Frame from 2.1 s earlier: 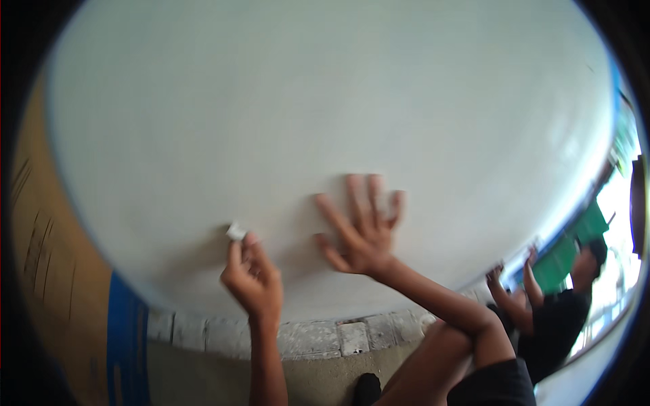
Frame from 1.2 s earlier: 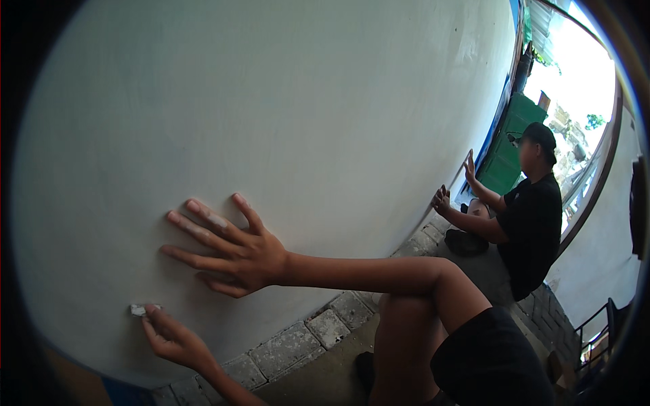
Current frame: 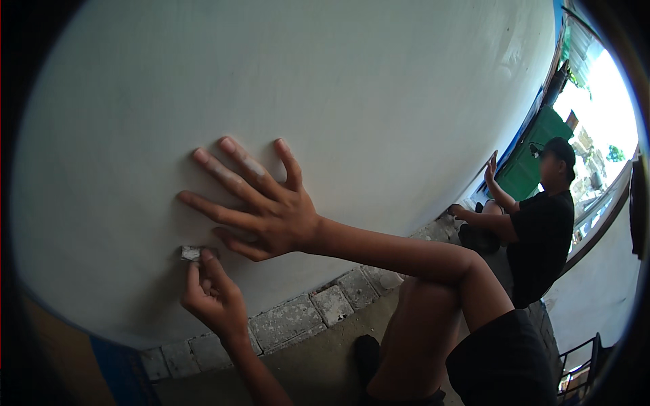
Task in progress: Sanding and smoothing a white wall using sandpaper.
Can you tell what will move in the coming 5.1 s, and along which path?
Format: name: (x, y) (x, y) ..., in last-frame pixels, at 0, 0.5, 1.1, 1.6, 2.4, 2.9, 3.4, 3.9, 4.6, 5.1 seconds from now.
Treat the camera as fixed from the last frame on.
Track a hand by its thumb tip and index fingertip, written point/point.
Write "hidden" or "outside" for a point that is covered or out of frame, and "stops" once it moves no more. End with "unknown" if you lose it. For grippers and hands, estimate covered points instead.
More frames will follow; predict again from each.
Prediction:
folded piece of whitish sandpaper: (193, 253) (183, 257) (160, 261) (157, 256) (141, 255) (160, 250) (175, 245) (179, 242) (236, 301) (294, 293)
left hand: (199, 257)/(203, 257) (193, 257)/(203, 259) (172, 260)/(192, 261) (172, 255)/(186, 255) (157, 252)/(171, 252) (173, 253)/(186, 254) (187, 249)/(196, 248) (189, 244)/(202, 247) (240, 322)/(244, 350) (318, 352)/(305, 375)
right hand: (221, 234)/(185, 199) (224, 232)/(187, 197) (235, 217)/(207, 185) (239, 218)/(213, 186) (241, 210)/(213, 172) (229, 205)/(201, 163) (227, 211)/(192, 175) (228, 210)/(194, 173) (230, 202)/(201, 157) (226, 206)/(198, 153)

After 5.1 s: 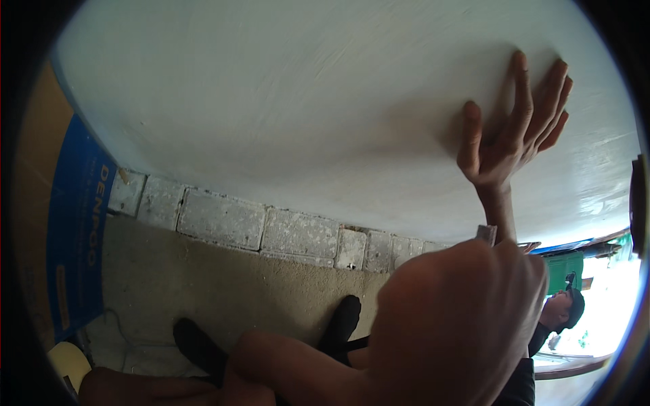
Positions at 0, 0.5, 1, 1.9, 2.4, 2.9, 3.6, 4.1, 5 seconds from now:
folded piece of whitish sandpaper: (486, 234) (372, 59) (324, 55) (310, 56) (346, 70) (360, 83) (282, 43) (259, 40) (285, 40)
left hand: (451, 309)/(422, 330) (399, 92)/(383, 128) (360, 73)/(353, 97) (341, 70)/(339, 87) (364, 82)/(360, 96) (365, 87)/(353, 85) (317, 58)/(314, 69) (290, 53)/(296, 66) (320, 57)/(326, 76)
right hand: (466, 99)/(514, 50) (457, 104)/(481, 55) (450, 102)/(472, 55) (520, 106)/(565, 82) (503, 110)/(543, 78) (503, 103)/(543, 70) unknown

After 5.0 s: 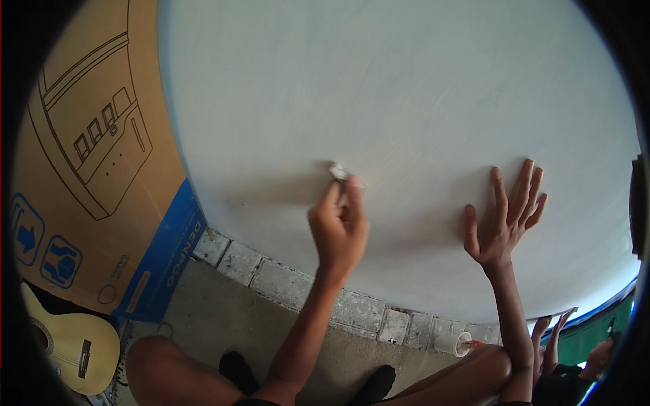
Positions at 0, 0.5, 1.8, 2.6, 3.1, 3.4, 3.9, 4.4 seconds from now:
folded piece of whitish sandpaper: (340, 173) (366, 187) (345, 177) (373, 192) (373, 193) (384, 201) (383, 202) (393, 207)
left hand: (359, 185)/(365, 194) (381, 195)/(382, 203) (365, 185)/(370, 196) (383, 202)/(384, 206) (382, 203)/(382, 208) (393, 205)/(393, 207) (389, 206)/(389, 207) (396, 209)/(395, 209)

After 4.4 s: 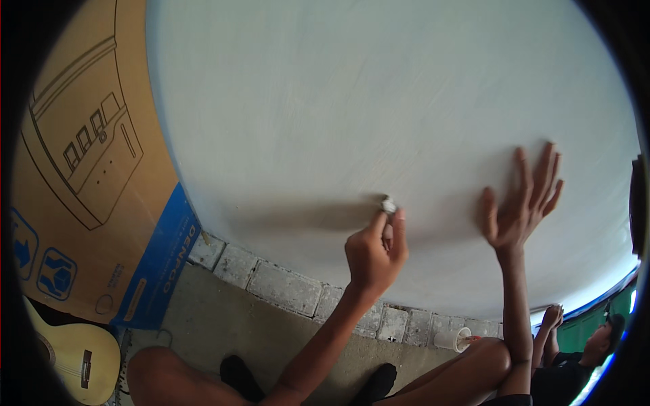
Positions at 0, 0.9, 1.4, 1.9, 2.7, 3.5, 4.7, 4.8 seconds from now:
folded piece of whitish sandpaper: (389, 206) (376, 196) (387, 202) (403, 210) (399, 205) (403, 216) (387, 195) (366, 186)
left hand: (392, 208)/(391, 208) (389, 201)/(390, 208) (401, 207)/(402, 215) (414, 213)/(409, 216) (408, 215)/(405, 219) (410, 224)/(404, 232) (392, 207)/(389, 207) (380, 200)/(379, 198)
right hand: (489, 185)/(516, 146) (488, 193)/(518, 155) (487, 192)/(517, 155) (480, 193)/(515, 158) (475, 196)/(507, 161) (476, 197)/(505, 162) (473, 200)/(500, 163) (473, 200)/(500, 162)

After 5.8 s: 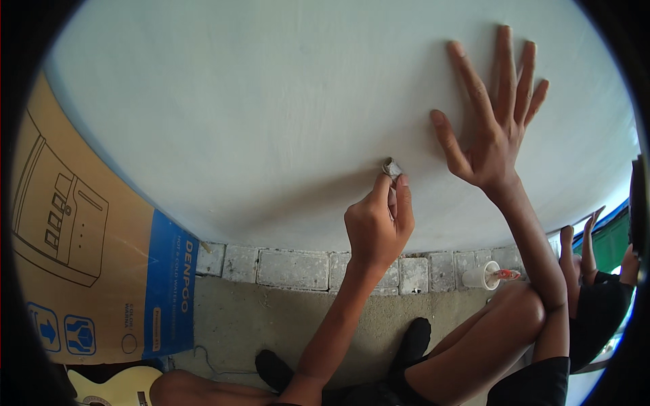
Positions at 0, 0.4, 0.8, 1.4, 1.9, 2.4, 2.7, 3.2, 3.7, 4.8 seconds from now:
folded piece of whitish sandpaper: (392, 171) (405, 175) (403, 176) (353, 167) (333, 168) (334, 171) (312, 167) (285, 158) (287, 161) (268, 161)
left hand: (399, 181)/(396, 182) (415, 186)/(411, 190) (412, 186)/(410, 182) (371, 175)/(371, 178) (348, 175)/(353, 180) (347, 177)/(345, 178) (326, 169)/(324, 169) (301, 160)/(305, 165) (298, 162)/(299, 163) (281, 166)/(286, 163)
right hand: (437, 110)/(448, 47) (438, 114)/(442, 55) (454, 121)/(453, 67) (445, 143)/(443, 90) (439, 144)/(433, 96) (435, 142)/(429, 94) (428, 140)/(419, 93) (429, 133)/(418, 87) (429, 133)/(417, 89) unknown

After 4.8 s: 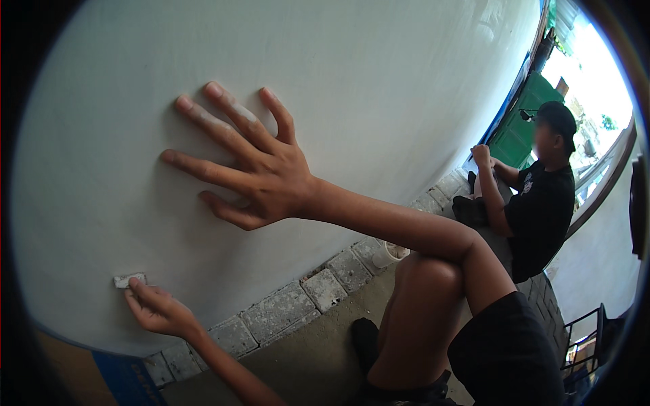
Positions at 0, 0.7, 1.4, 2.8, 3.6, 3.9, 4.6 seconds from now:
folded piece of whitish sandpaper: (128, 280) (165, 270) (145, 270) (143, 279) (147, 276) (157, 278) (148, 279)
left hand: (138, 279)/(142, 273) (163, 270)/(173, 269) (152, 267)/(160, 265) (150, 278)/(168, 281) (153, 275)/(164, 272) (156, 278)/(175, 284) (156, 277)/(172, 281)

